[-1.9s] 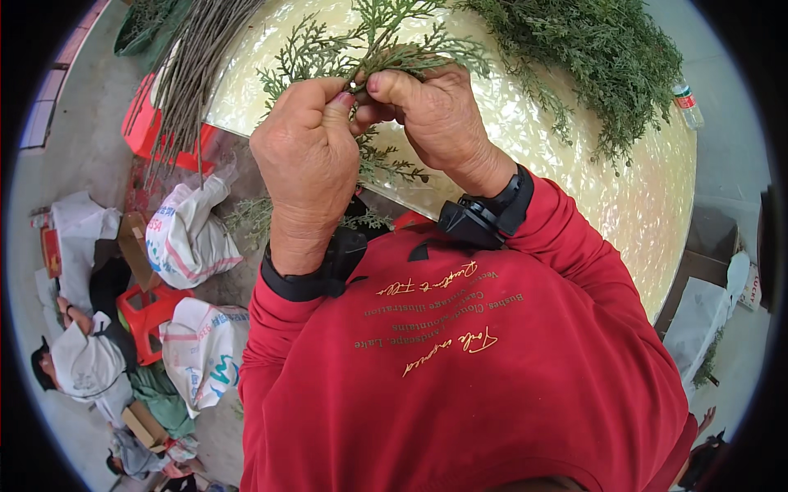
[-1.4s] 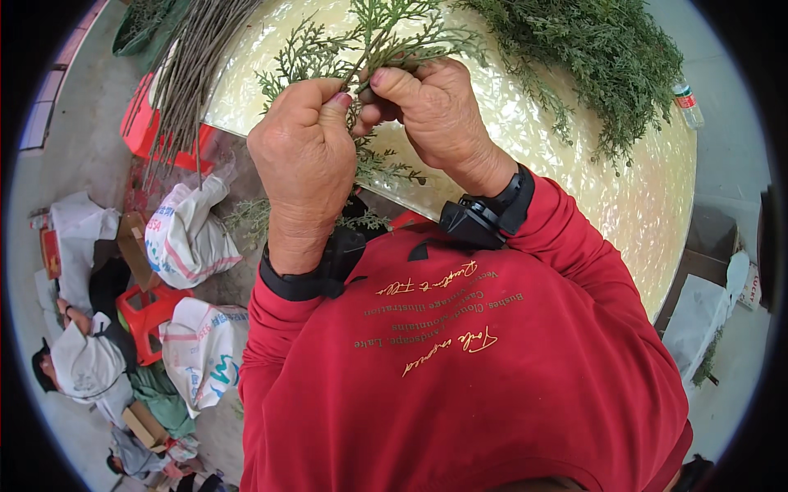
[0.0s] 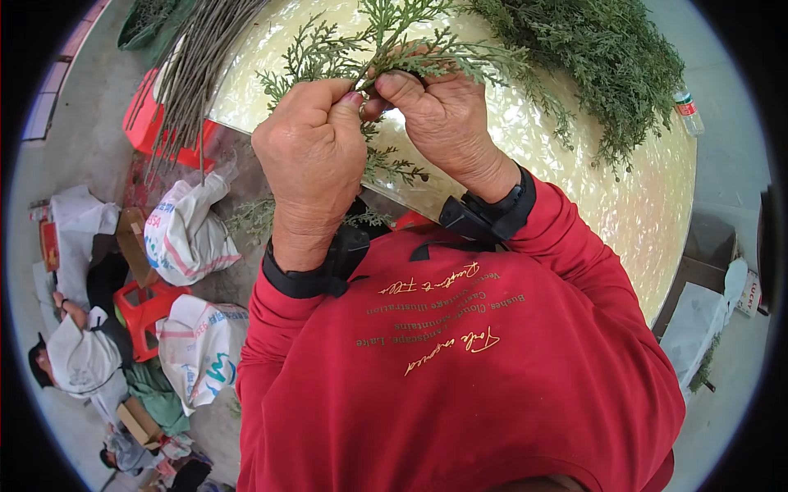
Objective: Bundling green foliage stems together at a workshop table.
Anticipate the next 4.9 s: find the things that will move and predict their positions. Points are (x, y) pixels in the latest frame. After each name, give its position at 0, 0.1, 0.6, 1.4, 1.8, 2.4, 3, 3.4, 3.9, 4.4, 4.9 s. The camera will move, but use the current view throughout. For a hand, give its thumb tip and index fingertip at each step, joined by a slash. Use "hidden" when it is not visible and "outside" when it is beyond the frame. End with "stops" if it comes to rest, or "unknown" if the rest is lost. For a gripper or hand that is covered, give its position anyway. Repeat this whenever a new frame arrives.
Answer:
full green cypress branch: (357, 89) (356, 88) (360, 89) (365, 89) (364, 91) (366, 91) (370, 90) (373, 94) (366, 100) (244, 134) (153, 215)
left hand: (346, 94)/(343, 83) (347, 94)/(344, 84) (351, 95)/(351, 91) (351, 96)/(351, 91) (349, 97)/(347, 91) (350, 98)/(353, 93) (352, 98)/(357, 92) (353, 103)/(357, 94) (347, 112)/(351, 102) (238, 143)/(232, 135) (109, 240)/(106, 234)
right hand: (376, 85)/(375, 83) (377, 84)/(374, 81) (383, 97)/(374, 89) (391, 104)/(375, 93) (386, 104)/(371, 95) (390, 104)/(370, 95) (377, 116)/(362, 99) (385, 112)/(361, 96) (373, 125)/(362, 110) (388, 115)/(376, 100) (361, 122)/(345, 110)

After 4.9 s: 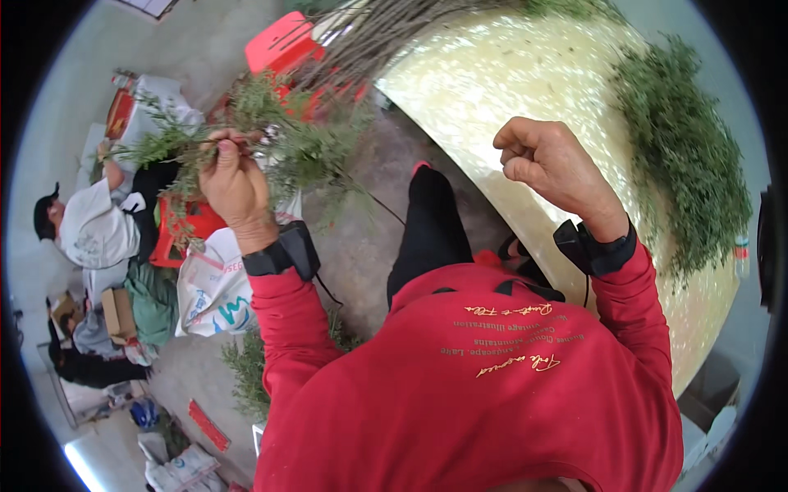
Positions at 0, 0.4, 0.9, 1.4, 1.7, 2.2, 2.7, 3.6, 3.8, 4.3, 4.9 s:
full green cypress branch: (277, 145) (270, 172) (293, 182) (306, 194) (319, 171) (332, 161) (230, 280) (288, 346) (291, 351) hidden hidden
left hand: (222, 143)/(221, 135) (210, 166)/(212, 157) (249, 165)/(254, 161) (254, 153)/(256, 145) (240, 127)/(241, 118) (352, 237)/(343, 223) (264, 327)/(258, 325) (334, 353)/(331, 361) (333, 315)/(333, 314) (364, 104)/(363, 93) (396, 57)/(387, 49)
right hand: (518, 167)/(508, 150) (431, 187)/(419, 166) (359, 221)/(346, 203) (355, 206)/(333, 193) (356, 186)/(353, 186) (371, 170)/(362, 157) (340, 212)/(322, 190) (393, 196)/(381, 177) (438, 188)/(421, 177) (545, 191)/(537, 171) (578, 204)/(572, 182)

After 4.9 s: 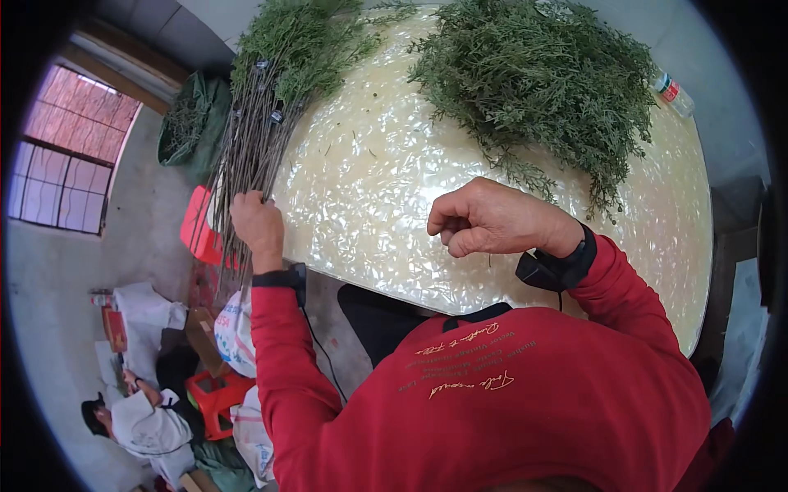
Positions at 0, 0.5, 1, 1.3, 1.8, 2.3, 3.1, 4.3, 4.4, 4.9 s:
branched foliage stem with black tag: hidden (307, 163) (416, 200) (301, 186) (335, 145) (319, 151) (305, 157) (300, 181) (307, 187) (349, 182)
small green cypress sprig: hidden hidden hidden hidden hidden hidden hidden (442, 115) (422, 132) (409, 166)
left hand: (272, 201)/(261, 200) (314, 262)/(312, 270) (400, 302)/(405, 297) (331, 282)/(344, 273) (334, 266)/(341, 261) (331, 256)/(337, 250) (325, 258)/(329, 251) (325, 241)/(326, 228) (331, 239)/(330, 224) (363, 232)/(355, 219)
right hand: (455, 249)/(441, 231) (438, 223)/(430, 206) (425, 251)/(414, 241) (515, 125)/(505, 116) (535, 27)/(533, 23) (546, 72)/(546, 74) (560, 83)/(556, 74) (454, 156)/(446, 156) (416, 184)/(408, 174) (384, 213)/(376, 200)

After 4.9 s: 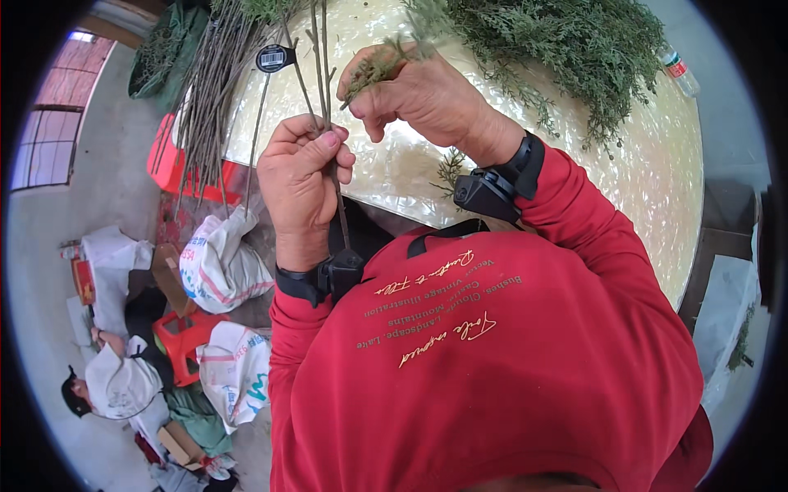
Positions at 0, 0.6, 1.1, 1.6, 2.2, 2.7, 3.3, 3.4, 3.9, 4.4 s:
branched foliage stem with black tag: (320, 80) (313, 91) (310, 94) (322, 95) (326, 94) (328, 95) (331, 94) (332, 93) (275, 98) (279, 92)
small green cypress sprig: (388, 59) (383, 55) (378, 58) (385, 66) (386, 64) (386, 65) (386, 68) (385, 68) (330, 82) (325, 82)
small green cypress sprig: (453, 172) (453, 172) (453, 172) (453, 172) (453, 172) (453, 172) (453, 172) (453, 172) (453, 172) (468, 187)
left hand: (329, 133)/(322, 119) (315, 137)/(316, 120) (320, 132)/(319, 128) (332, 132)/(331, 130) (336, 130)/(335, 128) (340, 132)/(338, 128) (342, 132)/(340, 128) (343, 132)/(340, 128) (289, 139)/(284, 134) (285, 132)/(288, 137)
right hand: (354, 106)/(347, 94) (349, 106)/(346, 98) (348, 109)/(345, 104) (353, 119)/(349, 114) (352, 118)/(347, 113) (353, 117)/(348, 114) (353, 121)/(349, 117) (353, 123)/(351, 118) (454, 117)/(452, 106) (507, 190)/(501, 172)

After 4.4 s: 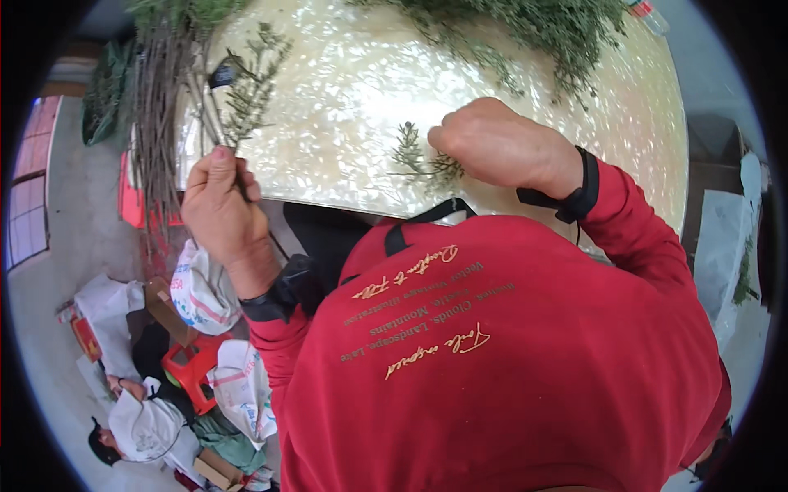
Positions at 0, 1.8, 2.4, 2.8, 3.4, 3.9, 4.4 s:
small green cypress sprig: (252, 86) (212, 195) (219, 208) (228, 209) (247, 211) (268, 213) (283, 213)
small green cypress sprig: (428, 164) (275, 43) (277, 54) (278, 57) (288, 57) (282, 54) (295, 56)
left hand: (222, 149)/(227, 154) (219, 144)/(250, 128) (221, 152)/(243, 131) (223, 152)/(241, 132) (231, 150)/(246, 131) (234, 151)/(246, 135) (241, 143)/(246, 131)
right hand: (473, 157)/(462, 139) (247, 105)/(248, 97) (247, 120)/(242, 107) (245, 120)/(241, 107) (248, 124)/(251, 103) (247, 137)/(239, 99) (252, 133)/(246, 106)

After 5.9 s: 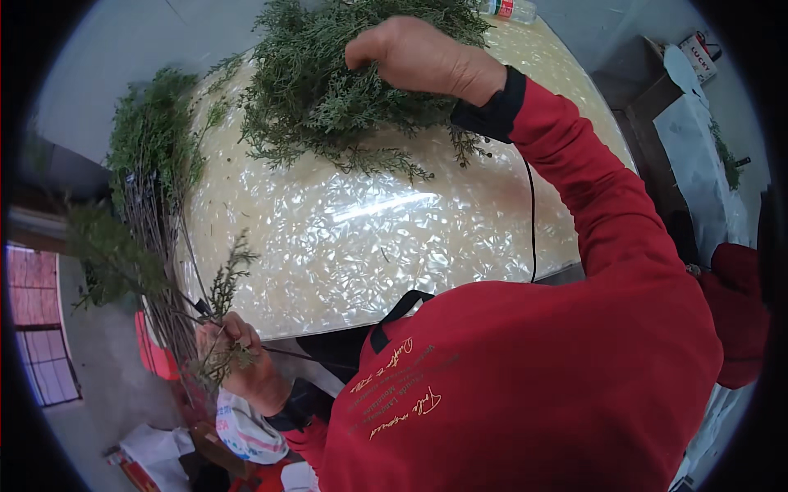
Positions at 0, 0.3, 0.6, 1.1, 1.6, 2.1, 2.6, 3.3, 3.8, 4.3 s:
branched foliage stem with black tag: (182, 301) (183, 304) (188, 295) (193, 293) (197, 291) (216, 278) (219, 272) (224, 270) (227, 270) (227, 264)
small green cypress sprig: (222, 360) (217, 370) (229, 345) (258, 261) (264, 311) (289, 292) (296, 286) (269, 375) (271, 374) (271, 369)
small green cypress sprig: (229, 276) (245, 278) (233, 267) (201, 258) (241, 247) (270, 242) (288, 241) (306, 272) stops
small green cypress sprig: hidden hidden hidden (343, 127) (218, 175) (234, 176) (234, 184) (235, 191) (226, 206) (226, 207)
left hand: (208, 325)/(218, 332) (207, 324)/(219, 332) (213, 317)/(222, 323) (220, 305)/(215, 305) (219, 306)/(220, 299) (244, 293)/(236, 287) (254, 282)/(233, 273) (235, 294)/(245, 281) (234, 292)/(242, 270) (236, 286)/(243, 261)
right hand: (377, 60)/(361, 59) (393, 67)/(369, 60) (389, 39)/(379, 31) (320, 160)/(299, 152) (224, 152)/(211, 173) (238, 200)/(231, 203) (241, 223)/(242, 226) (248, 223)/(254, 229) (237, 253)/(236, 253) (236, 247)/(234, 245)

